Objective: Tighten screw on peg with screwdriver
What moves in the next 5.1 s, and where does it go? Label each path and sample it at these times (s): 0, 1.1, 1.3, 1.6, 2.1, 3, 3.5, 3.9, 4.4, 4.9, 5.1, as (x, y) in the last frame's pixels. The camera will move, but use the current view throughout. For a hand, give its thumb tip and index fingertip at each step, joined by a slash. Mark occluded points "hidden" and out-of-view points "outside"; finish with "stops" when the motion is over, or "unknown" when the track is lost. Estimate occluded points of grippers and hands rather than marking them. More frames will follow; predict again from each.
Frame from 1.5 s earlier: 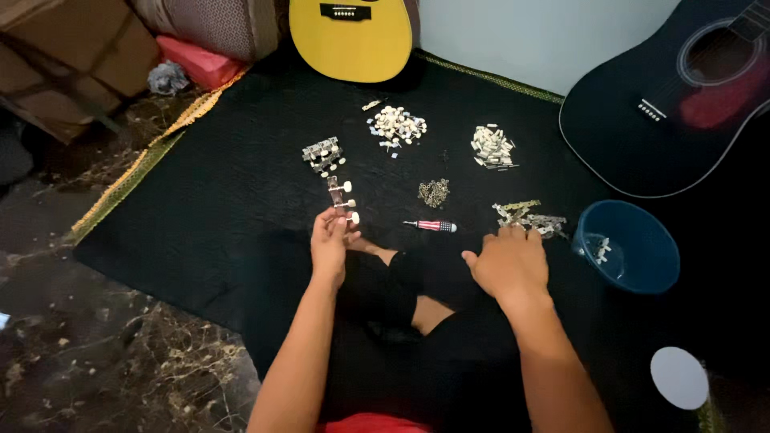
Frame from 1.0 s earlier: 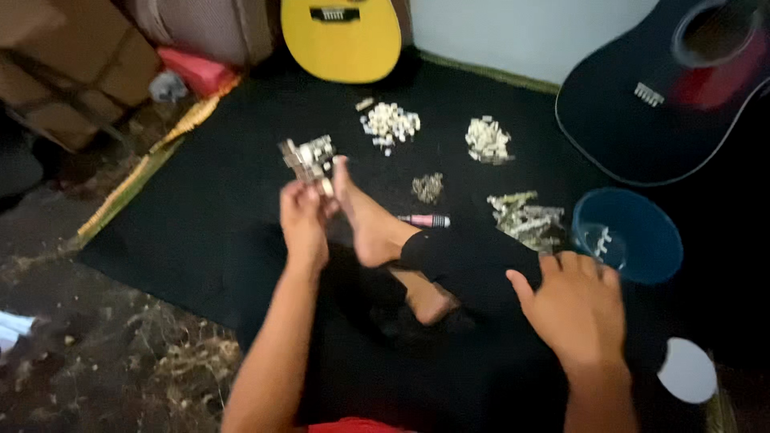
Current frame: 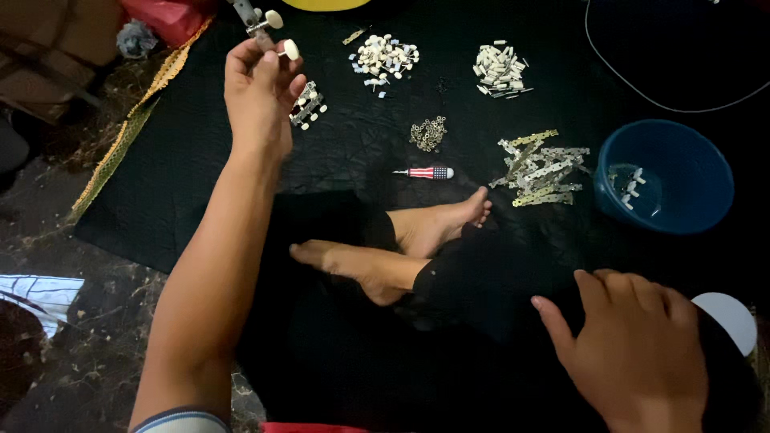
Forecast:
metal tuning peg strip with three cream knobs: (257, 24) (312, 96) (323, 110) (359, 109) (361, 112) (374, 110) (373, 106) (368, 105) (362, 102) stops
left hand: (269, 54)/(263, 44) (319, 115)/(316, 112) (328, 126)/(325, 127) (348, 121)/(351, 118) (353, 122)/(359, 122) (367, 123)/(373, 122) (367, 119)/(373, 119) (361, 120)/(365, 115) stops
right hand: (537, 307)/(585, 286) (468, 218)/(497, 224) (464, 206)/(481, 200) (421, 159)/(430, 143) (427, 198)/(426, 174) (420, 204)/(425, 191) (412, 197)/(416, 186) (409, 184)/(417, 178) stops

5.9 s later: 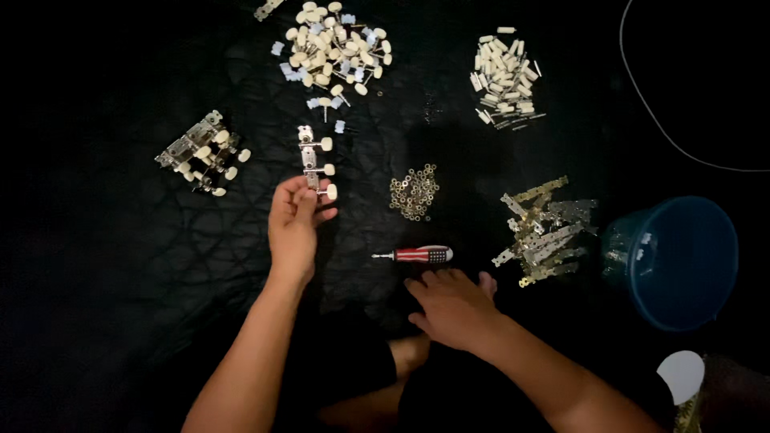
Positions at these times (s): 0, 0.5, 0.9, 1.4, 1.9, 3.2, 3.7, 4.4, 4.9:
metal tuning peg strip with three cream knobs: (312, 164) (309, 163) (308, 162) (309, 162) (308, 163) (310, 164) (310, 162) (295, 229) (301, 246)
left hand: (309, 194)/(311, 181) (307, 194)/(309, 181) (306, 192)/(308, 180) (306, 193)/(308, 180) (306, 192)/(308, 179) (308, 192)/(308, 181) (305, 188)/(309, 180) (295, 258)/(292, 243) (302, 278)/(299, 262)
right hand: (410, 314)/(414, 286) (409, 316)/(411, 287) (408, 316)/(412, 288) (411, 318)/(414, 290) (411, 315)/(413, 286) (411, 313)/(412, 283) (411, 317)/(405, 283) (419, 288)/(423, 259) (456, 305)/(457, 269)

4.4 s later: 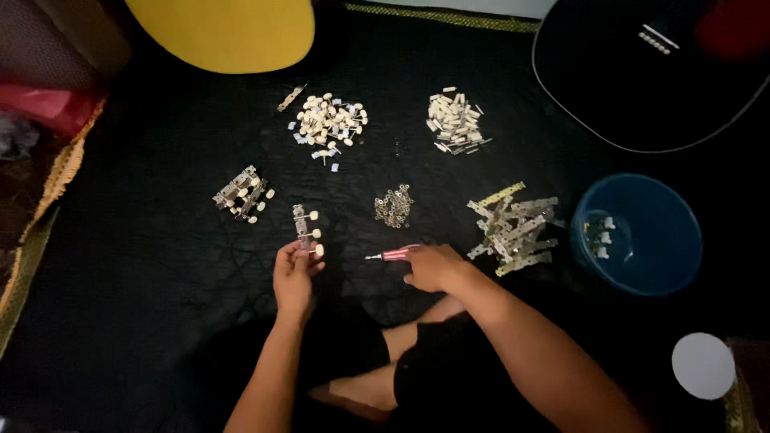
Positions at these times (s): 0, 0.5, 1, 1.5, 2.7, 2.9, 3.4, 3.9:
metal tuning peg strip with three cream knobs: (304, 230) (307, 238) (313, 240) (310, 183) (313, 192) (314, 192) (311, 191) (307, 190)
left hand: (303, 251)/(303, 241) (307, 263)/(306, 253) (320, 267)/(317, 255) (316, 216)/(312, 204) stops
right hand: (403, 278)/(410, 259) (424, 278)/(430, 256) (424, 281)/(428, 259) (428, 271)/(433, 250) (399, 270)/(401, 259) stops

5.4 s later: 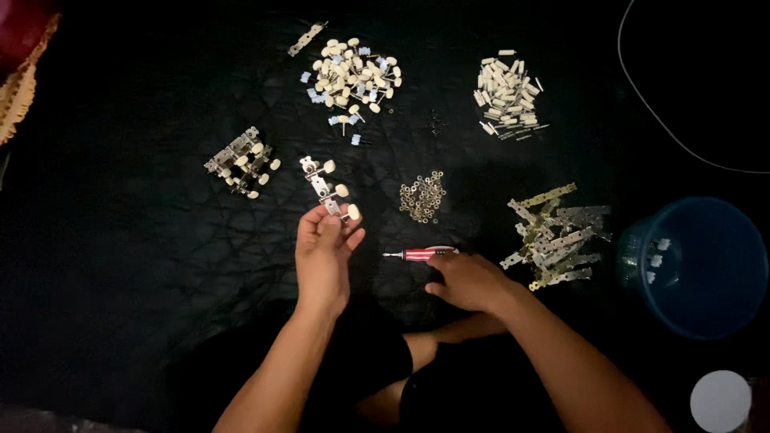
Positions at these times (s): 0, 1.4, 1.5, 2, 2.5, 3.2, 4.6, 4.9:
metal tuning peg strip with three cream knobs: (324, 189) (318, 180) (314, 179) (309, 178) (309, 178) stops
left hand: (332, 220)/(330, 208) (325, 209)/(322, 199) (325, 210)/(320, 199) (320, 208)/(315, 198) (319, 208)/(314, 199) (327, 208)/(321, 197) stops
right hand: (426, 286)/(429, 267) (520, 204)/(530, 190) (521, 206)/(533, 193) stops

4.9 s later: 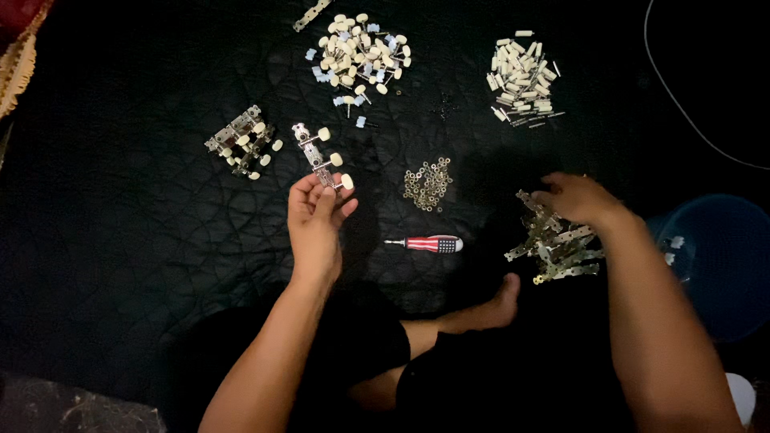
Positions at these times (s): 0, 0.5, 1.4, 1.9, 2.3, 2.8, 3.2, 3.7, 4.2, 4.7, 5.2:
right hand: (536, 195)/(548, 184) (533, 195)/(546, 184) (537, 192)/(546, 183) (538, 192)/(548, 182) (538, 195)/(547, 184) (538, 195)/(545, 184) (536, 196)/(543, 184) (547, 197)/(544, 185) (539, 196)/(543, 185) (540, 194)/(544, 182) (476, 165)/(478, 148)

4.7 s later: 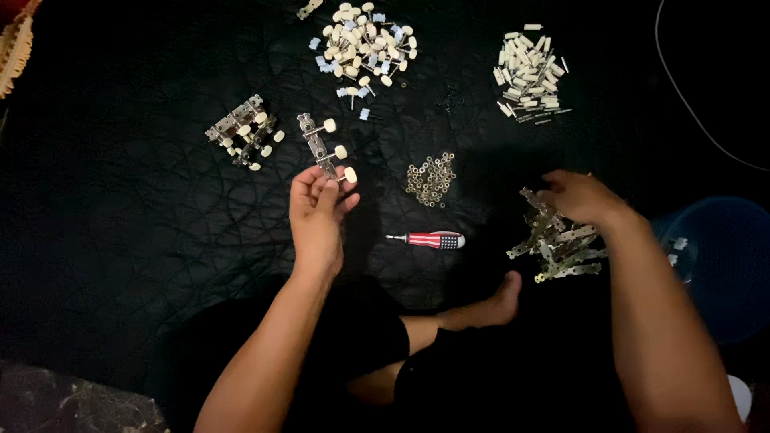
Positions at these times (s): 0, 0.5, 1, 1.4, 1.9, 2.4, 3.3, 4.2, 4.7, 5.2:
metal tuning peg strip with three cream knobs: (321, 149) (320, 147) (317, 143) (325, 137) (330, 158) (328, 222) (344, 233) (399, 226) (406, 223) (399, 215)
small brass ring gear: (403, 84) (403, 84) hidden hidden hidden hidden hidden (379, 275) (382, 271) hidden
left hand: (332, 183)/(326, 170) (329, 182)/(323, 168) (327, 177)/(323, 164) (332, 171)/(330, 156) (336, 194)/(331, 176) (333, 263)/(328, 238) (346, 272)/(345, 247) (395, 263)/(393, 239) (400, 262)/(402, 238) (396, 256)/(394, 232)
right hand: (545, 192)/(549, 180) (481, 160)/(484, 143) (407, 102)/(405, 90) (414, 136)/(418, 137) (469, 274)/(470, 262) (473, 295)/(474, 283) (412, 381)/(404, 363) (402, 262)/(399, 253) (402, 263)/(395, 255) (442, 227)/(445, 219)

